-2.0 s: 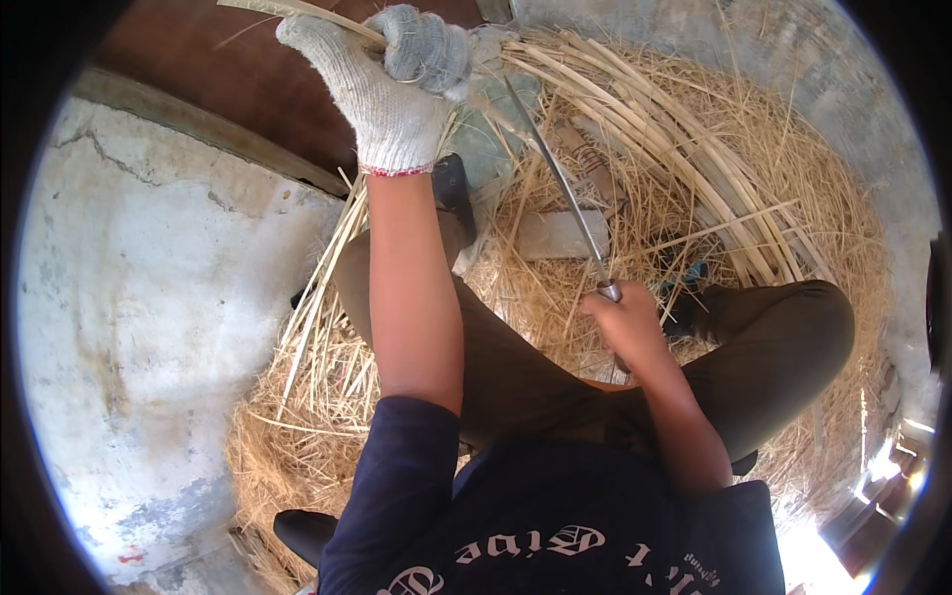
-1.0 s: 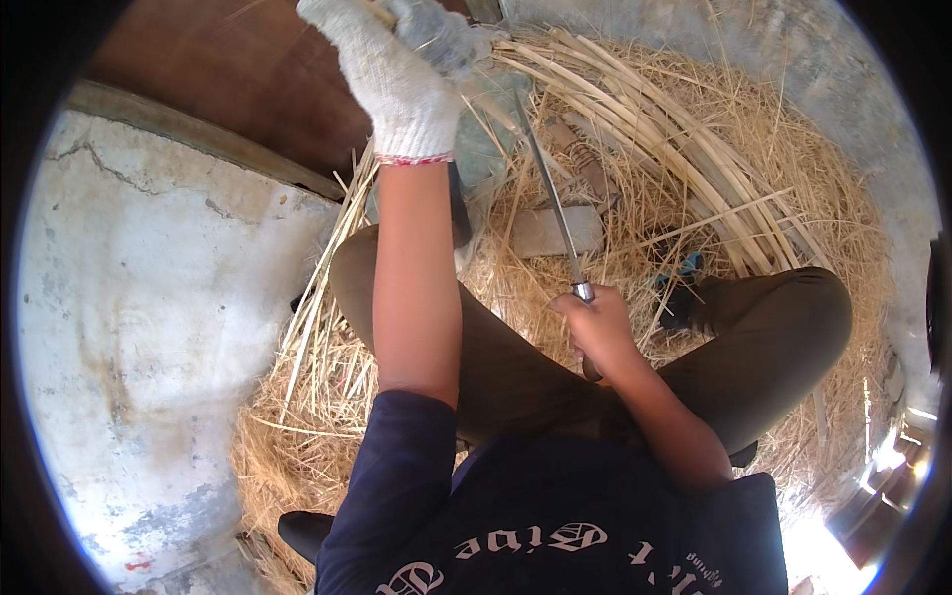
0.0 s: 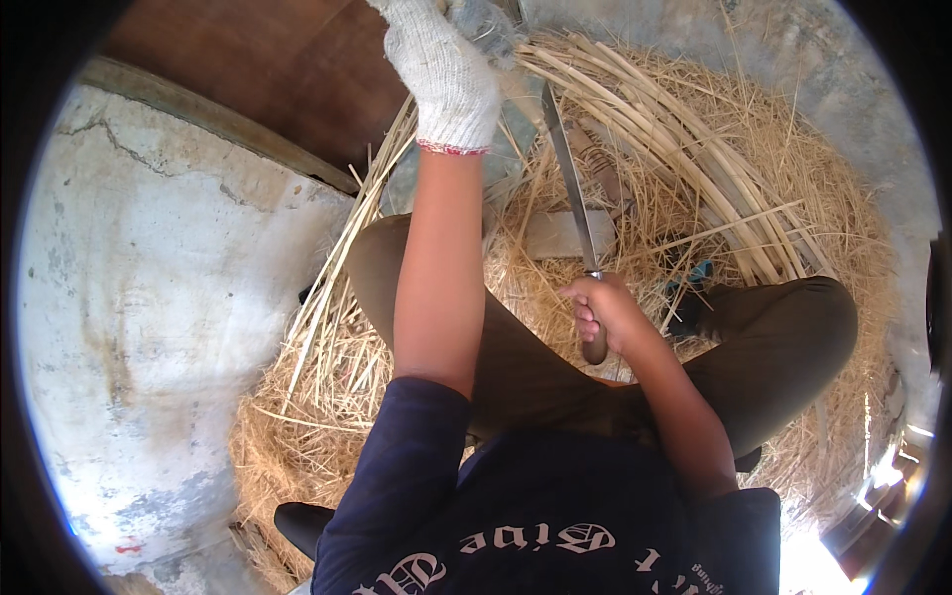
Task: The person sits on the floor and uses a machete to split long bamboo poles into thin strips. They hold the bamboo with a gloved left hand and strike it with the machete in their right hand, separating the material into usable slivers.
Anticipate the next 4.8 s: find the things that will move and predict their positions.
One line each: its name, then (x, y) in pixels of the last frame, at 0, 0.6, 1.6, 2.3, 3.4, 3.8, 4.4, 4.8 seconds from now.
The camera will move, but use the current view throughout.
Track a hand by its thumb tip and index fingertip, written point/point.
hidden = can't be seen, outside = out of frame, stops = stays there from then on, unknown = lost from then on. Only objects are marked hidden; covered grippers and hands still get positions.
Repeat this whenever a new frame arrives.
machete: (576, 201) (596, 205) (589, 217) (585, 217) (570, 214) (547, 191) (507, 192) (500, 208)
long bamboo strip: (488, 97) (521, 87) (528, 90) (486, 87) (443, 95) (390, 116) (347, 132) (346, 145)
left hand: outside/(445, 33) outside/(485, 29) outside/(469, 31) (340, 18)/(423, 32) (221, 77)/(328, 63) (130, 204)/(188, 182) (129, 252)/(160, 259) (97, 368)/(126, 333)
right hand: (569, 289)/(584, 302) (590, 269)/(597, 285) (585, 271)/(591, 288) (599, 276)/(616, 273) (595, 278)/(609, 270) (597, 273)/(612, 261) (610, 267)/(618, 268) (586, 269)/(600, 267)

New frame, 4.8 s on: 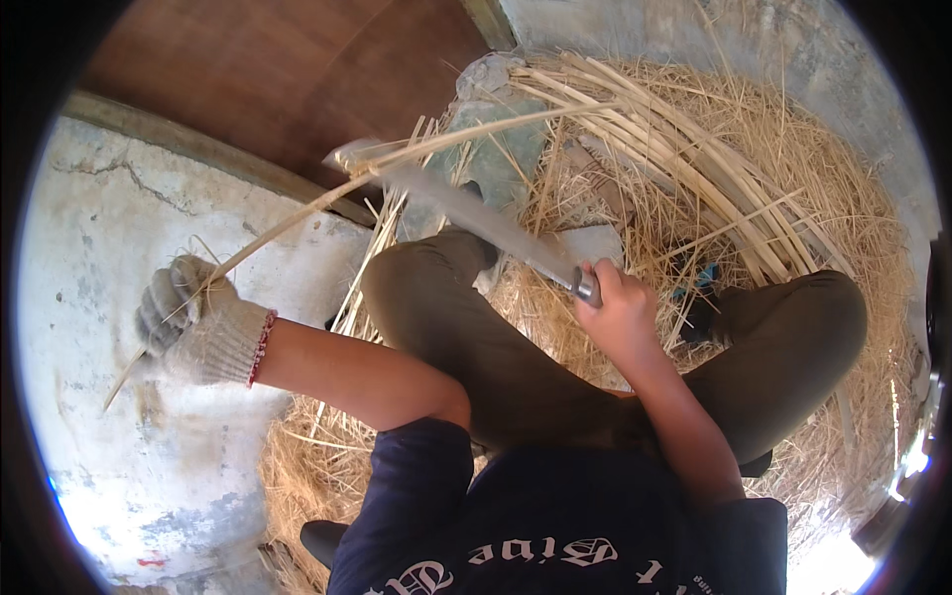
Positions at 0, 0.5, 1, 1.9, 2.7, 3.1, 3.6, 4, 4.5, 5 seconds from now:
machete: (498, 231) (546, 220) (545, 214) (584, 210) (506, 218) (684, 212) (669, 170) (580, 186) (540, 214) (526, 255)
long bamboo strip: (350, 184) (338, 222) (333, 214) (338, 240) (332, 246) (357, 239) (362, 192) (446, 124) (429, 118) (418, 138)
left hand: (132, 380)/(162, 349) (121, 468)/(151, 418) (124, 472)/(151, 425) (128, 473)/(155, 440) (134, 484)/(159, 457) (129, 475)/(155, 450) (130, 250)/(197, 231) (351, 58)/(391, 67) (327, 59)/(378, 71) (304, 86)/(353, 94)
right hand: (585, 282)/(597, 279) (590, 289)/(600, 289) (584, 286)/(596, 281) (585, 284)/(585, 291) (592, 282)/(603, 267) (656, 256)/(656, 268) (625, 239)/(628, 261) (577, 282)/(585, 304) (542, 312)/(551, 333) (542, 310)/(551, 320)

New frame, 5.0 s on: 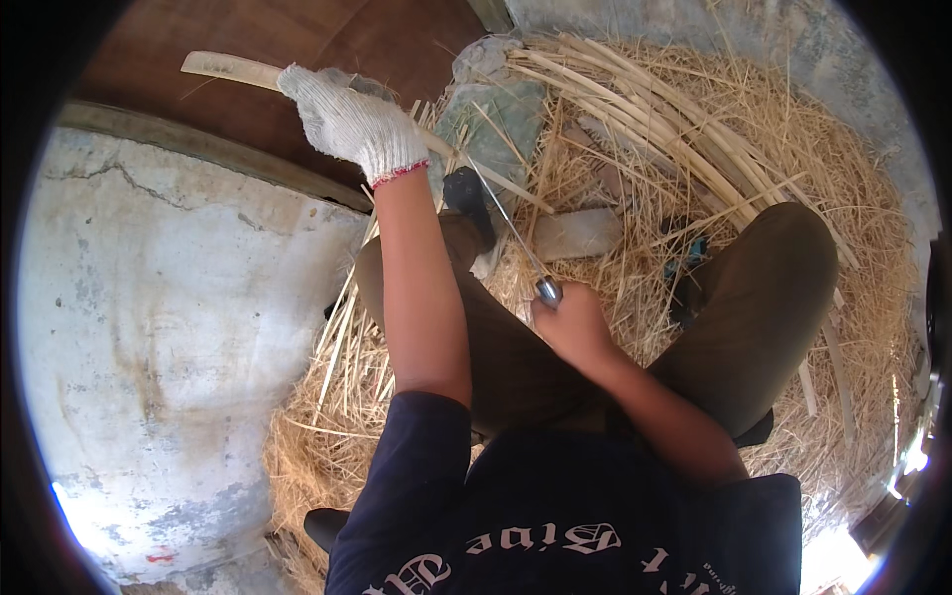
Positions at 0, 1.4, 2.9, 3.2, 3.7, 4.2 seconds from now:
machete: (521, 241) (557, 251) (526, 234) (542, 234) (570, 258) (575, 248)
long bamboo strip: (405, 125) (404, 137) (396, 147) (403, 141) (429, 117) (472, 117)
left hand: (285, 79)/(336, 83) (273, 96)/(327, 90) (238, 117)/(317, 116) (247, 102)/(322, 96) (313, 65)/(386, 72) (377, 42)/(433, 55)
right hand: (538, 297)/(547, 307) (566, 297)/(575, 296) (556, 293)/(562, 289) (575, 297)/(580, 291) (581, 295)/(587, 302) (572, 295)/(578, 310)

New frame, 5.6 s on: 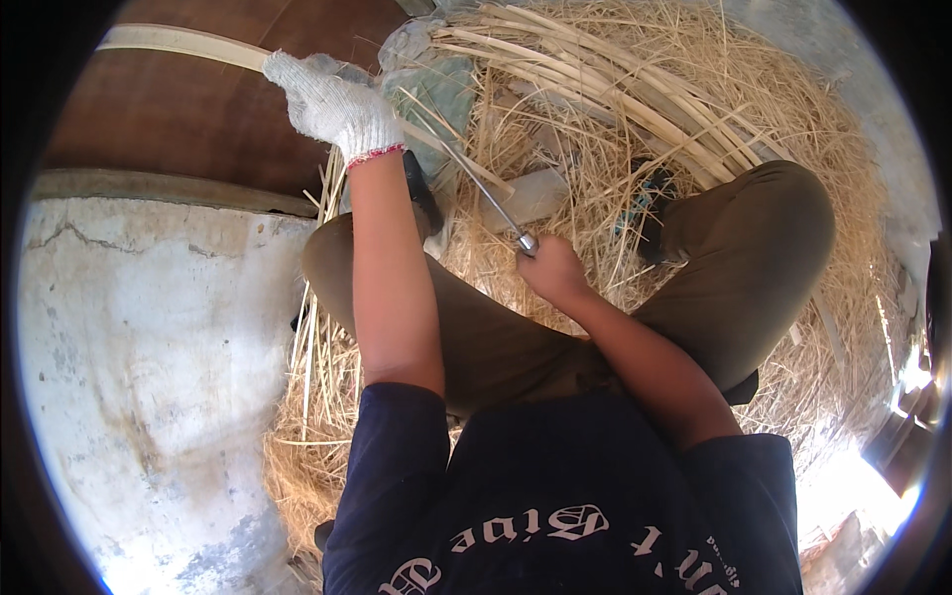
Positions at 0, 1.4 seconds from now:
machete: (495, 204) (469, 151)
long bamboo strip: (372, 107) (293, 173)
left hand: (264, 70)/(319, 67) (119, 364)/(136, 321)
right hand: (523, 258)/(533, 260) (535, 218)/(547, 211)

